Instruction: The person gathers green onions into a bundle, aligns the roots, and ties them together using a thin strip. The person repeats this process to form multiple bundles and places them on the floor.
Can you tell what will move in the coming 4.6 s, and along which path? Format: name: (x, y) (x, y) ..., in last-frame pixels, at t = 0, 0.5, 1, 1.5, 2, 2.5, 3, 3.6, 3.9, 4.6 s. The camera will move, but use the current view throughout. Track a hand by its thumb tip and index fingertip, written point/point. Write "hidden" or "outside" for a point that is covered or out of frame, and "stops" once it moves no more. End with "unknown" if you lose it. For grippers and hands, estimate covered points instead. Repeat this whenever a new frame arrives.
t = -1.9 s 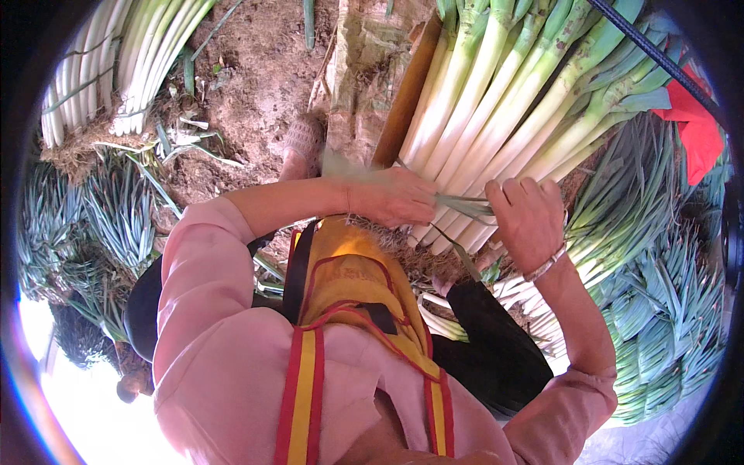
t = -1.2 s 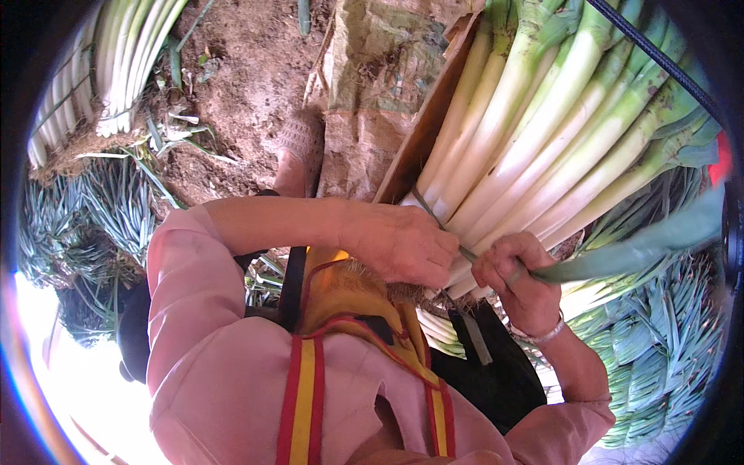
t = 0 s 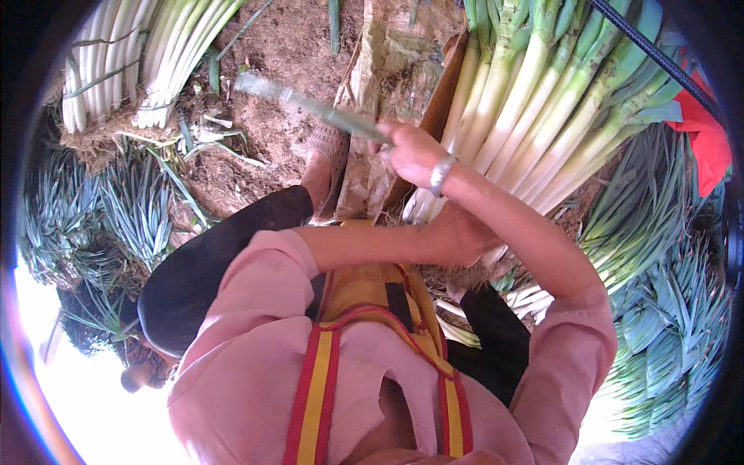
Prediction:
green leaf tying strip: (366, 130) (480, 215) (482, 212) (483, 212) (487, 209) (488, 202) (484, 196) (479, 200) (476, 220) (447, 185)
left hand: (490, 239)/(495, 231) (478, 168)/(482, 186) (466, 151)/(470, 165) (448, 134)/(451, 146) (449, 183)/(441, 175) (452, 177)/(438, 171) (453, 175)/(437, 166) (457, 177)/(436, 169) (457, 178)/(446, 161) (454, 142)/(455, 165)
right hand: (385, 150)/(378, 152) (502, 151)/(502, 133) (394, 203)/(393, 177) (435, 252)/(427, 241) (522, 235)/(521, 225) (514, 203)/(516, 200) (506, 208)/(513, 198) (473, 247)/(481, 246) (399, 233)/(403, 233) (455, 169)/(461, 166)

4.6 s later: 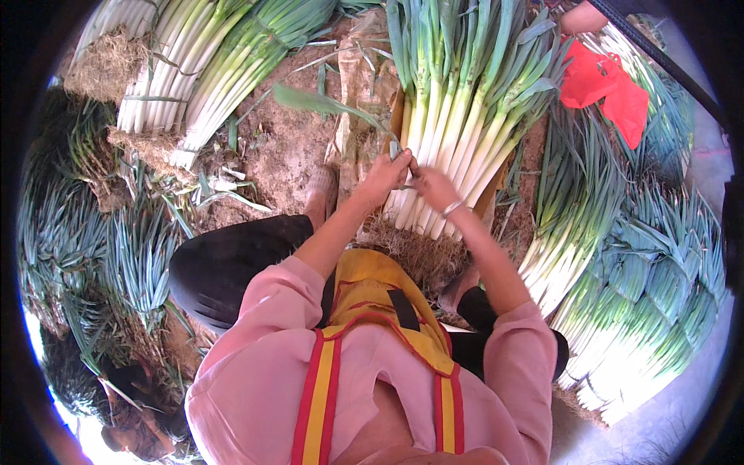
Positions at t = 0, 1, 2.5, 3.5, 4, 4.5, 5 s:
green leaf tying strip: (409, 177) (411, 190) (430, 198) stops
single green onion: hidden hidden (570, 259) (572, 152) (521, 128) (513, 122) (510, 126)
left hand: (407, 151)/(412, 168) (411, 163)/(412, 176) (406, 149)/(400, 146) (456, 225)/(443, 202) (458, 237)/(443, 210) (459, 239)/(445, 215) (464, 239)/(451, 215)
right hand: (413, 172)/(417, 173) (420, 173)/(421, 169) (557, 267)/(556, 263) (567, 147)/(565, 148) (507, 128)/(522, 129) (491, 133)/(511, 134) (485, 140)/(506, 140)

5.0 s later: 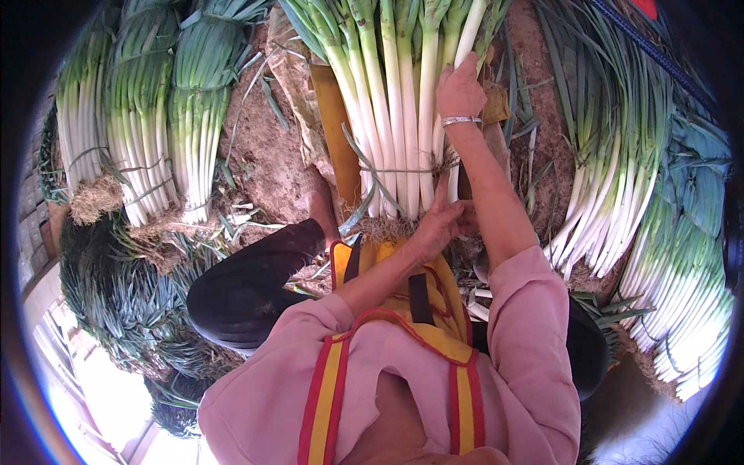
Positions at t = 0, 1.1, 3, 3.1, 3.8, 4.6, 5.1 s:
large bundle of green onions: (393, 67) (393, 67) (387, 42) (386, 43) (387, 49) (429, 35) (429, 35)
single green onion: (468, 37) (464, 77) hidden hidden hidden hidden hidden
left hand: (461, 203)/(446, 175) (463, 203)/(459, 177) (439, 92)/(439, 81) (441, 85)/(439, 74) (424, 105)/(420, 97) (424, 109)/(420, 100) (427, 130)/(425, 120)
right hand: (446, 70)/(474, 57) (437, 124)/(465, 108) outside outside (392, 24)/outside (586, 205)/(591, 203) (589, 181)/(590, 169)

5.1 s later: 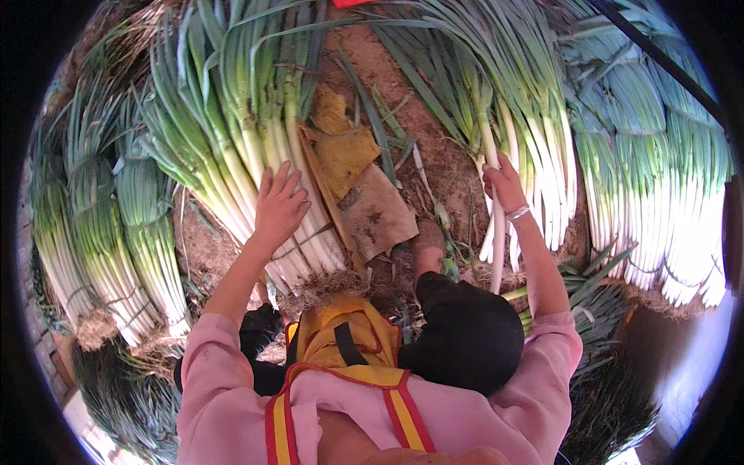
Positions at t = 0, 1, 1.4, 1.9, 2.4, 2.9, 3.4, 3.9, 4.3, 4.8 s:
large bundle of green onions: (250, 145) (250, 145) (250, 145) (250, 145) (250, 145) (250, 145) (239, 167) (234, 174) (234, 173) (231, 178)
single green onion: (489, 145) (466, 181) stops
single thick green onion: hidden hidden (567, 147) (555, 146) (471, 75) (391, 53) (300, 89) (320, 96) (288, 112) (296, 105)
left hand: (307, 204)/(302, 196) (306, 201)/(302, 194) (306, 202)/(305, 189) (314, 235)/(315, 226) (352, 240)/(333, 232) (339, 236)/(338, 220) (292, 173)/(293, 166) (285, 176)/(287, 166) (288, 178)/(286, 171) (285, 183)/(286, 172)
right hand: (487, 168)/(488, 154) (540, 180)/(550, 170) (553, 192)/(559, 181) (546, 186)/(555, 173) (464, 86)/(460, 93) (373, 28)/(381, 31) (259, 15)/(261, 14) (286, 112)/(296, 104) (272, 134)/(290, 118) (278, 123)/(295, 114)

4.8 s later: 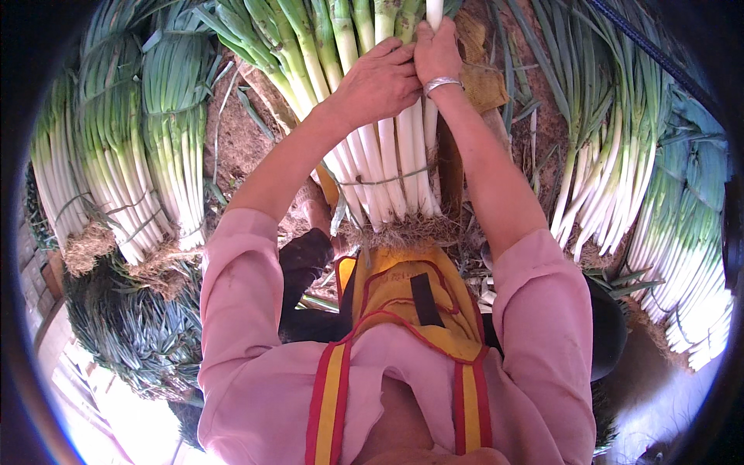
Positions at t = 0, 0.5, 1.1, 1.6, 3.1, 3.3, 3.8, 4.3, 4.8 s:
large bundle of green onions: (349, 64) (345, 67) (353, 67) (374, 53) stops
single green onion: (571, 163) (571, 163) (571, 163) (571, 163) (561, 160) (562, 153) (592, 143) hidden (636, 61)
single thick green onion: (435, 14) (435, 32) (440, 56) (438, 60) (436, 48) (436, 48) (436, 48) hidden hidden
left hand: (412, 93)/(418, 82) (409, 94)/(414, 85) (416, 94)/(426, 78) (422, 125)/(429, 108) (432, 154)/(429, 144) (429, 164)/(431, 152) (454, 182)/(423, 162) (455, 179)/(427, 161) (452, 207)/(438, 177)
right hand: (421, 24)/(438, 23) (421, 49)/(441, 54) (429, 92)/(440, 87) (439, 157)/(437, 146) (541, 193)/(552, 184) (542, 176)/(552, 170) (571, 168)/(569, 161) (701, 152)/(687, 117) (602, 54)/(610, 35)

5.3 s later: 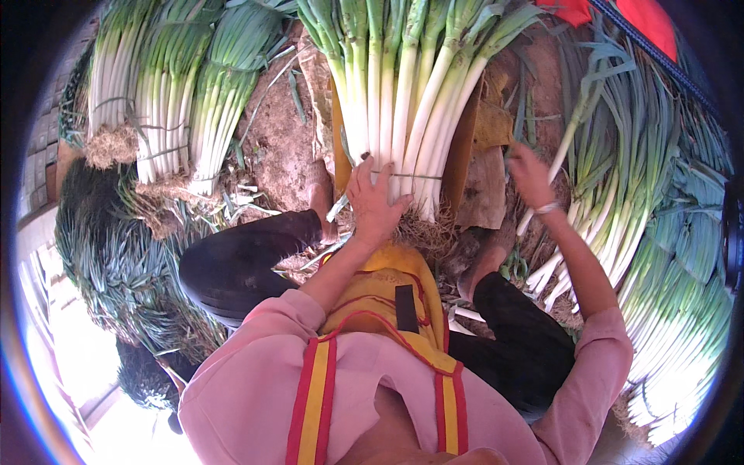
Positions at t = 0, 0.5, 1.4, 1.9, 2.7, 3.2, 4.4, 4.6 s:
single green onion: (568, 136) (568, 136) (568, 136) (568, 136) (568, 136) (568, 136) (430, 25) (422, 24)
left hand: (409, 201)/(387, 163) (409, 201)/(392, 157) (417, 202)/(401, 156) (411, 205)/(402, 152) (405, 188)/(408, 153) (405, 181)/(406, 163) (432, 214)/(420, 200) (435, 211)/(419, 196)
right hand: (509, 165)/(511, 150) (422, 191)/(454, 167) (423, 178)/(458, 160) (415, 187)/(457, 156) (415, 184)/(449, 152) (519, 153)/(524, 143) (455, 59)/(436, 53) (452, 70)/(434, 65)

